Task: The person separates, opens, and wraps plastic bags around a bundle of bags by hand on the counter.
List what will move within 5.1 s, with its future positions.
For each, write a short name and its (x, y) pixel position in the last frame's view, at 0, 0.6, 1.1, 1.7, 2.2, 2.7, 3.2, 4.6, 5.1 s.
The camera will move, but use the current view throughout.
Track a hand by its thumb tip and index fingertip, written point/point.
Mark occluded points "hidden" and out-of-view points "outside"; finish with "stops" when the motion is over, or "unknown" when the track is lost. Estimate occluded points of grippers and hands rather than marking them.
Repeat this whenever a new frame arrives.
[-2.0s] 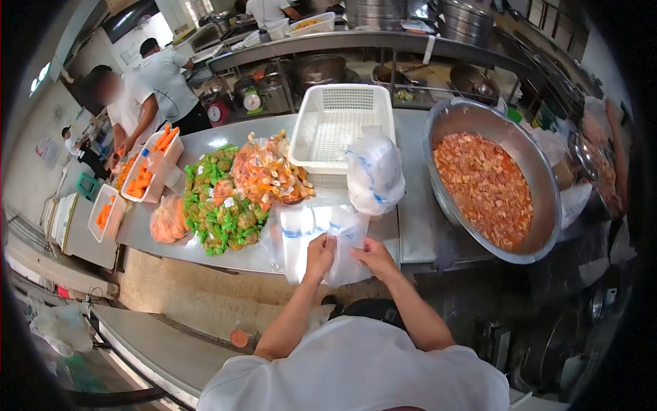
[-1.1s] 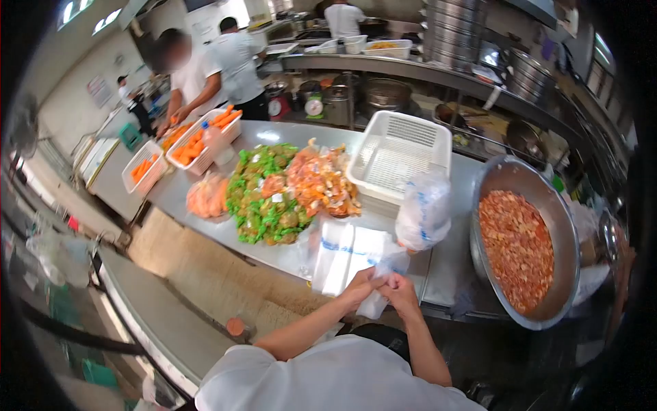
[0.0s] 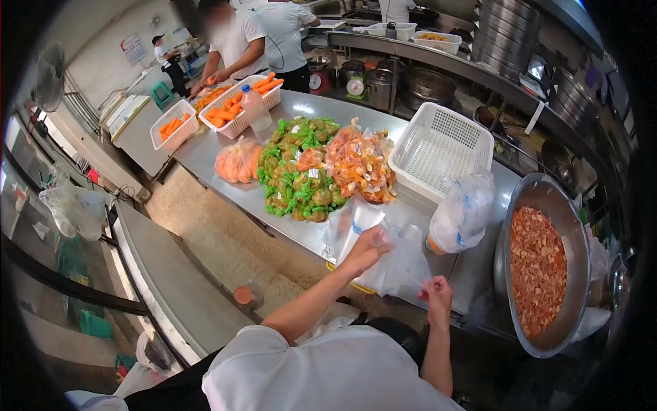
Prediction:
clear plastic bag with blue print: (400, 265) (410, 257) (442, 274) (490, 236) (460, 210) (465, 206) (465, 206) hidden hidden
clear plastic bag with blue print: hidden hidden hidden hidden hidden (407, 264) (426, 270) (465, 204) (465, 204)
left hand: (393, 244)/(390, 238) (386, 209)/(382, 205) (439, 258)/(438, 249) (465, 237)/(456, 230) (438, 217)/(441, 207) (396, 258)/(395, 251) (423, 271)/(422, 272) (426, 232)/(423, 227) (414, 264)/(408, 265)
right hand: (426, 282)/(431, 282) (460, 280)/(459, 284) (463, 269)/(466, 273) (512, 272)/(523, 269) (481, 245)/(480, 238) (432, 278)/(430, 277) (433, 272)/(432, 279) (494, 243)/(494, 234) (415, 278)/(418, 278)

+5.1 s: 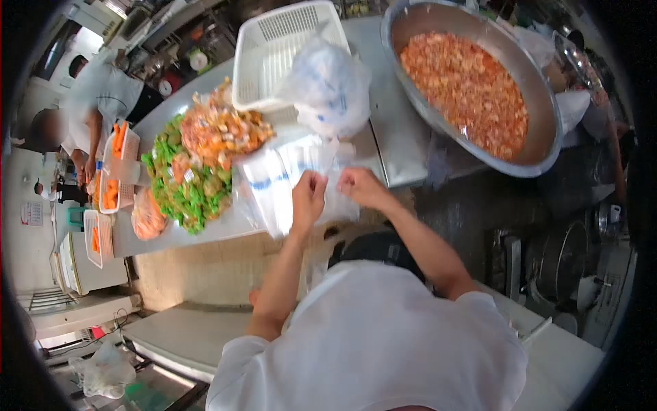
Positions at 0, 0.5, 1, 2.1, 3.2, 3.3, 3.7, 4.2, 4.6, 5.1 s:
clear plastic bag with blue print: (334, 180) (349, 155) (324, 85) (327, 78) hidden hidden hidden hidden hidden hidden
clear plastic bag with blue print: hidden hidden hidden (333, 184) (327, 86) (330, 80) (328, 76) (328, 76) (328, 76) hidden
clear plastic bag with blue print: hidden hidden hidden hidden hidden hidden (345, 180) (335, 179) (367, 167) (331, 81)
left hand: (324, 177)/(320, 182) (310, 173)/(323, 187) (305, 105)/(301, 100) (322, 185)/(321, 188) (313, 102)/(304, 79) (311, 102)/(301, 80) (341, 172)/(334, 176) (320, 176)/(327, 177) (304, 170)/(334, 172) (314, 86)/(308, 76)
right hand: (338, 188)/(343, 184) (371, 111)/(388, 113) (367, 86)/(361, 82) (330, 196)/(346, 194) (373, 96)/(367, 95) (374, 101)/(366, 97) (372, 157)/(369, 154) (336, 196)/(360, 191) (393, 107)/(408, 111) (369, 94)/(362, 84)

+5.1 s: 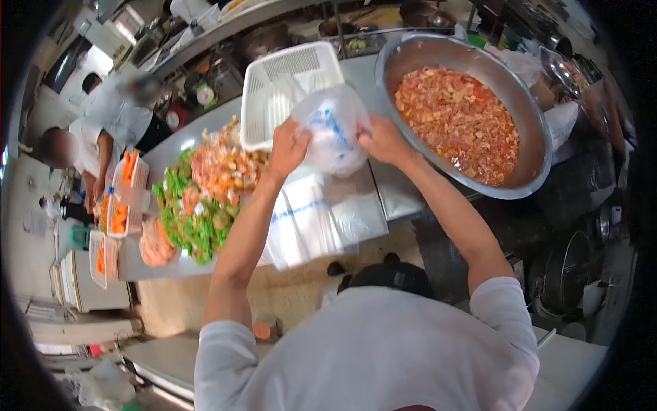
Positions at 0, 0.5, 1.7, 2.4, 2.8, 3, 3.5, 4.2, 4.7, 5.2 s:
clear plastic bag with blue print: hidden hidden (349, 228) (360, 220) (366, 216) (359, 215) (321, 106) (341, 124) stops
clear plastic bag with blue print: hidden hidden hidden hidden hidden hidden hidden hidden (335, 212) (342, 199)
left hand: (315, 131)/(310, 121) (326, 153)/(318, 140) (351, 228)/(354, 228) (349, 226)/(347, 229) (351, 228)/(354, 231) (357, 226)/(363, 230) (313, 115)/(316, 99) (314, 164)/(313, 167) (331, 210)/(328, 213) (321, 216)/(327, 224)
right hand: (364, 136)/(358, 127) (367, 144)/(366, 142) (354, 232)/(357, 228) (377, 221)/(381, 220) (389, 226)/(394, 229) (364, 231)/(377, 233) (372, 124)/(375, 114) (383, 129)/(378, 125) (340, 227)/(342, 223) (355, 205)/(360, 189)

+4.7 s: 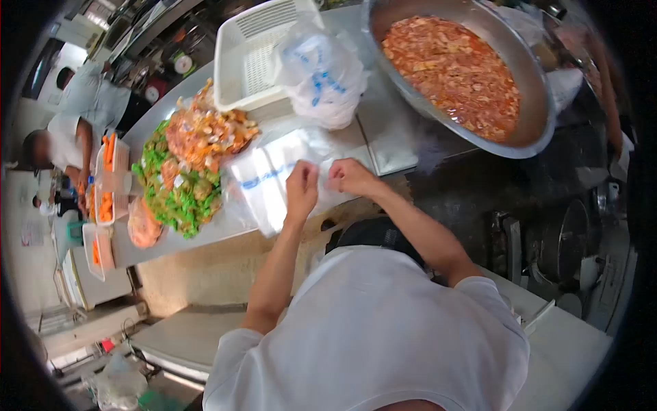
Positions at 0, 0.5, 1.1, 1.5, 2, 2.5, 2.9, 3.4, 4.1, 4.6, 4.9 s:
bundle of layered plastic bags on a holder: (324, 82) (324, 82) (324, 82) (324, 82) (324, 82) (324, 82) (324, 82) (330, 92) (330, 89) (335, 88) (334, 95)
clear plastic bag with blue print: (320, 170) (327, 155) (312, 50) (320, 65) (320, 57) (320, 57) (320, 57) (322, 68) (334, 68) (339, 69) (340, 80)
left hand: (316, 168)/(314, 171) (303, 176)/(311, 184) (288, 74)/(284, 74) (301, 93)/(292, 82) (299, 172)/(291, 170) (293, 179)/(288, 187) (279, 161)/(271, 168) (284, 125)/(280, 119) (300, 116)/(284, 65) (319, 115)/(297, 70) (335, 119)/(290, 81)
right hand: (327, 186)/(330, 182) (342, 162)/(347, 143) (353, 52)/(343, 48) (366, 86)/(358, 82) (367, 135)/(360, 127) (335, 189)/(333, 184) (372, 121)/(377, 111) (377, 81)/(376, 71) (372, 95)/(365, 80) (378, 92)/(374, 76) (368, 109)/(365, 97)

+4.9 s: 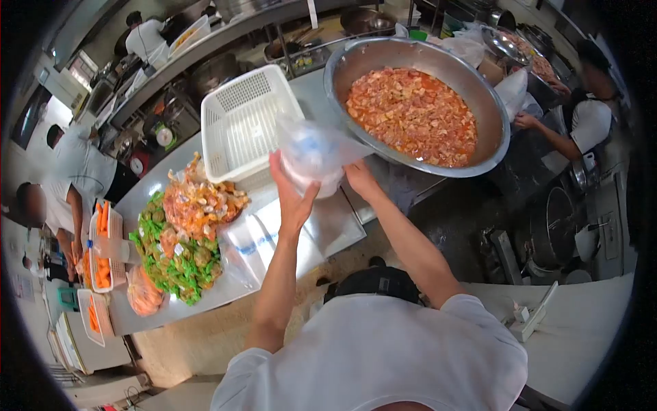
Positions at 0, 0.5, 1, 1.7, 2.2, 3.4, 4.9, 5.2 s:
bundle of layered plastic bags on a holder: (313, 159) (309, 153) (311, 161) (311, 161) (311, 161) (311, 157) (277, 176) (299, 158)
clear plastic bag with blue print: hidden hidden hidden (298, 236) (280, 129) (306, 147) (277, 164) (304, 140)
left hand: (318, 180)/(275, 152) (323, 179)/(280, 150) (292, 235)/(285, 238) (284, 228)/(290, 222) (286, 153)/(271, 150) (297, 181)/(268, 158) (184, 196)/(182, 192) (151, 204)/(152, 202)
right hand: (343, 167)/(339, 156) (332, 152)/(331, 149) (345, 187)/(344, 185) (302, 249)/(318, 239) (332, 154)/(343, 143) (342, 150)/(337, 141) (277, 215)/(281, 186) (283, 213)/(293, 185)

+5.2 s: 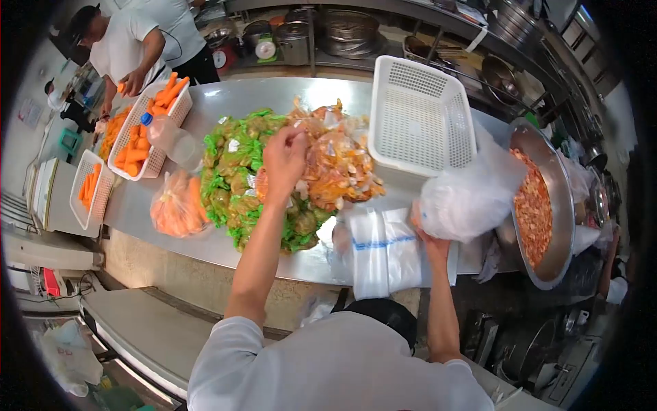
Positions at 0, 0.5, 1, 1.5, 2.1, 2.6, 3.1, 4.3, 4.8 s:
bundle of layered plastic bags on a holder: (464, 198) (464, 188) (406, 170) (473, 208) (498, 246) (434, 178) (410, 172) (172, 236) (182, 242)
clear plastic bottle with blue cap: (174, 142) (169, 140) (149, 179) (381, 223) (479, 188) (475, 195) (475, 194) (473, 222) (475, 224)
clear plastic bag with blue print: (477, 187) (485, 172) (404, 152) (481, 190) (518, 231) (435, 159) (407, 152) (154, 224) (165, 238)
left hand: (305, 137)/(304, 133) (189, 136)/(156, 130) (155, 172)/(134, 165) (407, 244)/(385, 205) (483, 210)/(480, 186) (409, 223)/(398, 193) (414, 224)/(393, 188) (215, 258)/(177, 269) (247, 256)/(224, 256)
right hand: (416, 231)/(437, 212) (420, 214)/(419, 201) (394, 204)/(401, 190) (444, 246)/(452, 230) (456, 274)/(462, 262) (407, 224)/(416, 204) (455, 231)/(476, 220) (457, 244)/(481, 220) (458, 250)/(475, 226)

